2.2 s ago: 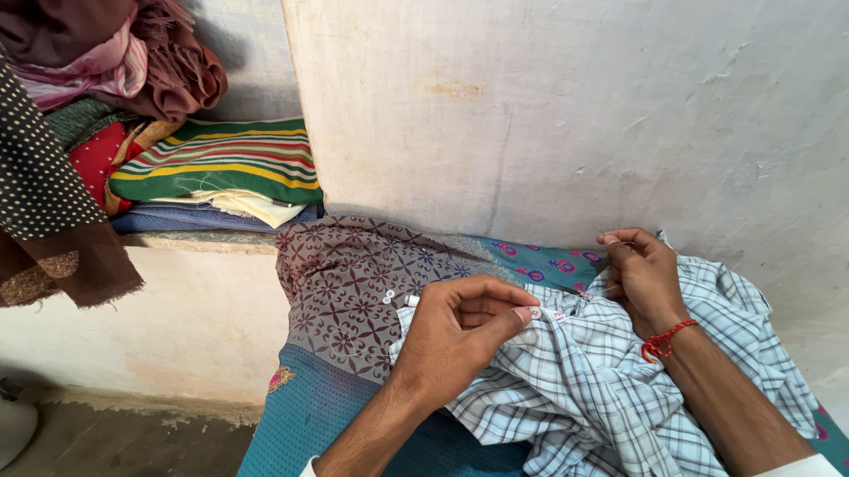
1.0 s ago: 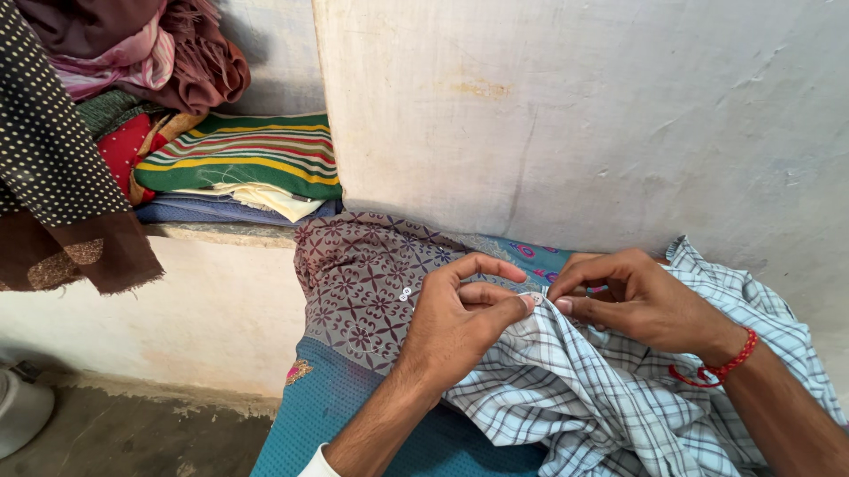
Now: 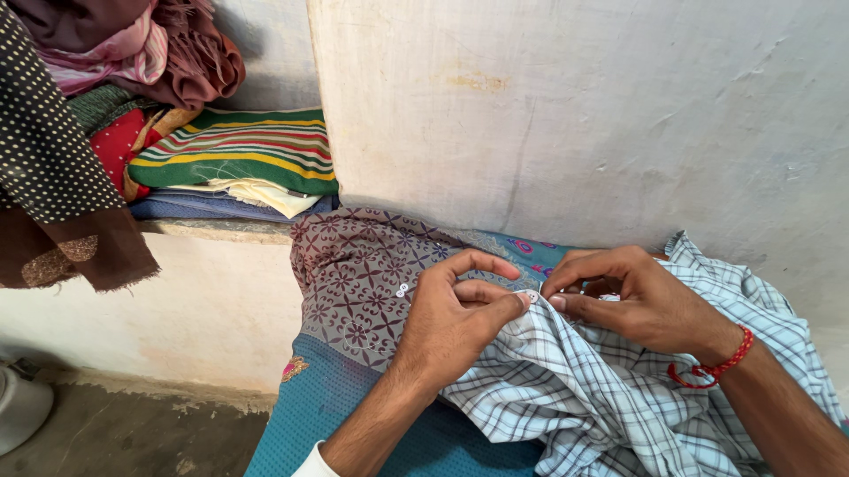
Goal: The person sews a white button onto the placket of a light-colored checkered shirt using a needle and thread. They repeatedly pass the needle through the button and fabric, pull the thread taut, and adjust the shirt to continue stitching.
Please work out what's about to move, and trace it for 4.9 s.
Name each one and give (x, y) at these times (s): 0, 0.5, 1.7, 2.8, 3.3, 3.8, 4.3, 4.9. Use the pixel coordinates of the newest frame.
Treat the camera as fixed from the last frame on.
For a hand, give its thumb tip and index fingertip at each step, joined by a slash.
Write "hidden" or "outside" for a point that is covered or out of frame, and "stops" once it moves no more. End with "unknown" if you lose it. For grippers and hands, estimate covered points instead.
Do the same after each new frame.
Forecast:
light checkered shirt: (634, 380) (634, 379) (633, 383) (636, 382) (635, 391) (630, 402) (637, 387) (631, 384)
sewing needle with white thread: (541, 295) (540, 297) (522, 291) (511, 288) (515, 292) (515, 287) (524, 287) (546, 263)
left hand: (525, 300)/(516, 278) (527, 304)/(518, 283) (521, 299)/(511, 280) (510, 299)/(511, 289) (511, 298)/(513, 292) (507, 291)/(512, 286) (515, 291)/(516, 284) (540, 311)/(541, 302)
right hand: (557, 304)/(543, 303) (554, 306)/(540, 303) (534, 303)/(526, 284) (535, 300)/(531, 255) (535, 307)/(524, 252) (523, 310)/(521, 263) (533, 310)/(533, 253) (559, 265)/(547, 271)

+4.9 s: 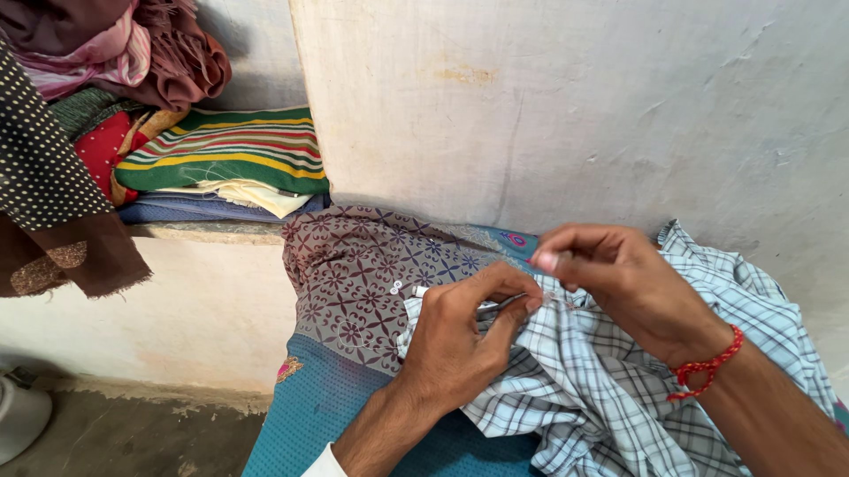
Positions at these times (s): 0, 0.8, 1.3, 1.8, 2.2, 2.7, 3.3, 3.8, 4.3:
small white button: hidden (550, 304) (552, 312) (559, 321) (537, 304) (538, 305) (539, 307) (538, 296) (528, 285)
sewing needle with white thread: (537, 257) (636, 197) (605, 223) (593, 229) (581, 222) (552, 295) (545, 297) (544, 290) (538, 282)
left hand: (531, 305)/(533, 296) (539, 313)/(548, 296) (543, 319)/(551, 308) (549, 327)/(558, 315) (528, 309)/(531, 297) (525, 312)/(533, 299) (526, 312)/(531, 300) (528, 300)/(532, 290) (519, 288)/(514, 271)
right hand: (549, 259)/(539, 265) (629, 201)/(625, 207) (607, 230)/(616, 230) (598, 237)/(607, 239) (592, 232)/(587, 225) (579, 297)/(559, 280) (572, 302)/(552, 288) (563, 306)/(547, 295) (557, 296)/(540, 284)

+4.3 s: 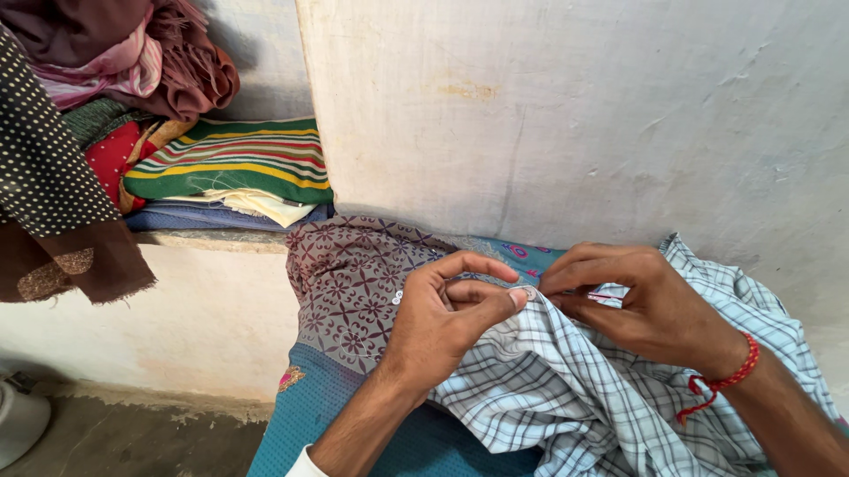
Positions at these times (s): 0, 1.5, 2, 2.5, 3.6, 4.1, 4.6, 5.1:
light checkered shirt: (627, 380) (625, 387) (620, 398) (625, 396) (630, 386) (632, 388) (633, 388) (622, 386)
small white button: (529, 294) (510, 288) hidden hidden hidden hidden hidden hidden
sewing needle with white thread: (539, 291) (511, 286) (512, 284) (510, 286) (524, 270) (553, 277) (536, 290) (635, 207)
left hand: (520, 298)/(516, 280) (503, 293)/(501, 288) (505, 290)/(506, 279) (502, 291)/(505, 278) (510, 294)/(513, 284) (532, 324)/(537, 313) (521, 310)/(527, 297) (512, 303)/(517, 292)
right hand: (557, 306)/(541, 293) (533, 304)/(526, 253) (525, 307)/(517, 259) (524, 341)/(512, 260) (552, 298)/(545, 289) (562, 278)/(553, 272) (554, 283)/(544, 290) (652, 209)/(644, 211)

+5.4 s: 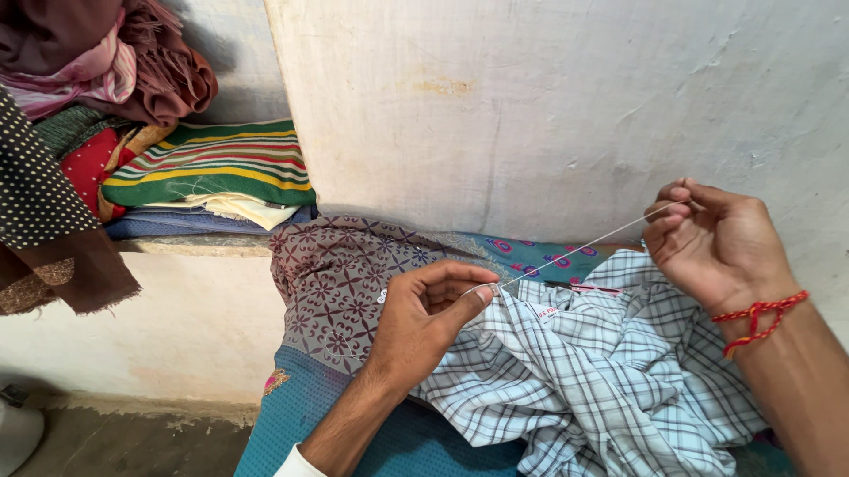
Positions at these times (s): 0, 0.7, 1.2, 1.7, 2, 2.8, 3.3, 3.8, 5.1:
light checkered shirt: (604, 374) (605, 375) (596, 389) (592, 387) (592, 387) (590, 390) (589, 391) (599, 382) (596, 377)
small white button: hidden (507, 300) (489, 284) (485, 284) (487, 282) (486, 283) (484, 283) (481, 283) hidden
sewing needle with white thread: (683, 183) (663, 194) (497, 281) (496, 284) (497, 283) (495, 280) (488, 283) (479, 279) (487, 279)
left hand: (489, 296)/(495, 283) (501, 306)/(506, 297) (481, 287)/(485, 275) (478, 288)/(480, 277) (479, 287)/(483, 277) (479, 285)/(482, 278) (485, 293)/(483, 278) (476, 286)/(471, 278) (473, 288)/(475, 277)
right hand: (684, 181)/(686, 186) (663, 199)/(658, 194) (508, 290)/(492, 281) (509, 295)/(494, 286) (506, 297)/(488, 284) (504, 293)/(491, 287) (497, 295)/(497, 279) (509, 292)/(500, 251) (491, 336)/(479, 241)

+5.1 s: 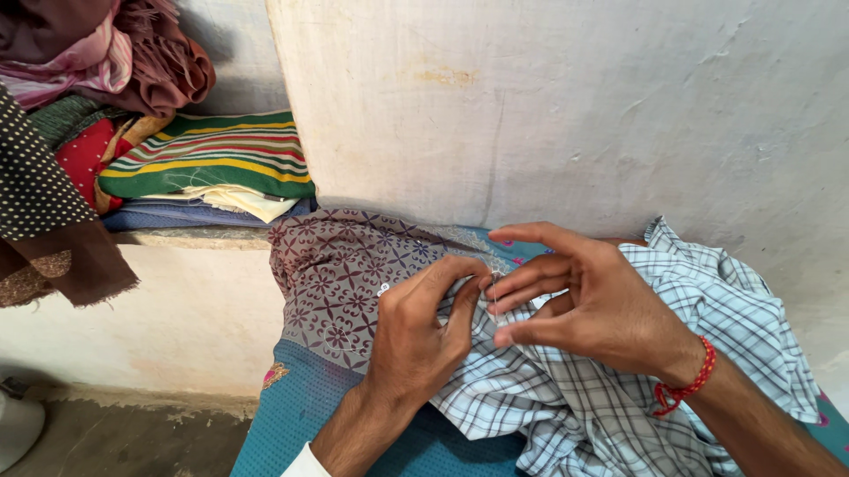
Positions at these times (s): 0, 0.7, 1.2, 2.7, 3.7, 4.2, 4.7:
sewing needle with white thread: (492, 274) (484, 246) (513, 278) (607, 188) (666, 159) (678, 155) (680, 156)
left hand: (478, 284)/(480, 273) (473, 267)/(480, 255) (493, 295)/(499, 287) (498, 307)/(503, 300) (516, 335)/(524, 334) stops
right hand: (496, 332)/(484, 236) (547, 242)/(530, 229) (519, 296)/(505, 294) (622, 183)/(606, 193) (679, 157)/(675, 168) (688, 152)/(688, 165) (689, 153)/(691, 165)

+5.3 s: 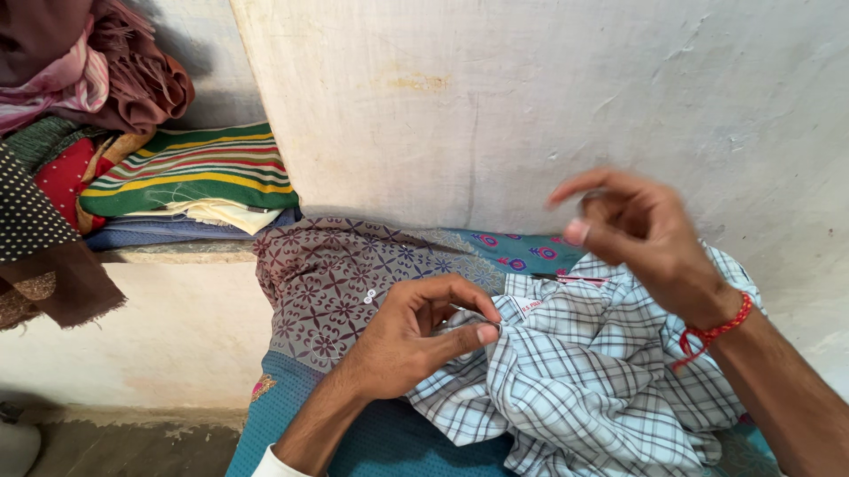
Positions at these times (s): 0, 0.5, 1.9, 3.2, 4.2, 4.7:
light checkered shirt: (589, 368) (590, 372) (598, 376) (601, 359) (589, 351) (592, 349)
sewing needle with white thread: (578, 216) (507, 315) (546, 280) (510, 339) (515, 334) (512, 329)
right hand: (570, 233)/(558, 209) (519, 320)/(510, 320) (555, 286)/(520, 269) (521, 348)/(512, 338) (527, 350)/(513, 332) (527, 353)/(516, 332)

